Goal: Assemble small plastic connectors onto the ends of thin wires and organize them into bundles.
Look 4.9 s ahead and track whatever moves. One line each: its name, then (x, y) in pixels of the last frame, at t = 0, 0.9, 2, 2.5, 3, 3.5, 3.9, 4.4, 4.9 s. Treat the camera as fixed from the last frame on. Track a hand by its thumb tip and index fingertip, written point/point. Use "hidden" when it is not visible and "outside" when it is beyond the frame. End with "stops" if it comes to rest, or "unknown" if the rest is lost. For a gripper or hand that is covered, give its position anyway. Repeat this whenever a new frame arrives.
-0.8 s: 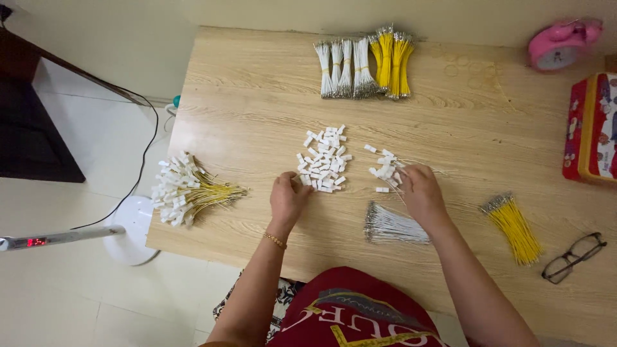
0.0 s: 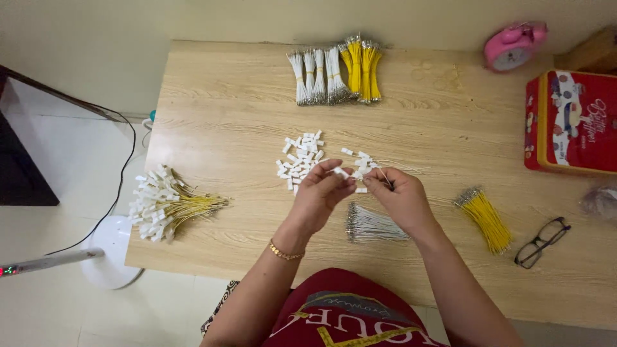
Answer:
small white plastic connector: (341, 173) (358, 171) hidden hidden hidden hidden hidden hidden hidden
small white plastic connector: hidden hidden hidden (289, 188) (353, 182) (351, 183) (351, 185) (351, 186) (353, 192)
thin white wire: hidden hidden hidden (379, 181) (380, 185) (379, 188) (380, 187) (378, 188) (375, 195)
left hand: (340, 175)/(338, 161) (352, 172)/(350, 163) (302, 203)/(291, 194) (293, 196)/(288, 185) (355, 188)/(354, 173) (352, 190)/(351, 175) (352, 192)/(353, 178) (353, 192)/(354, 179) (358, 199)/(356, 187)
right hand: (367, 183)/(367, 179) (375, 176)/(373, 184) (378, 186)/(375, 183) (373, 189)/(370, 182) (371, 188)/(372, 185) (371, 190)/(371, 189) (374, 192)/(372, 188) (372, 190)/(372, 190) (368, 197)/(368, 200)

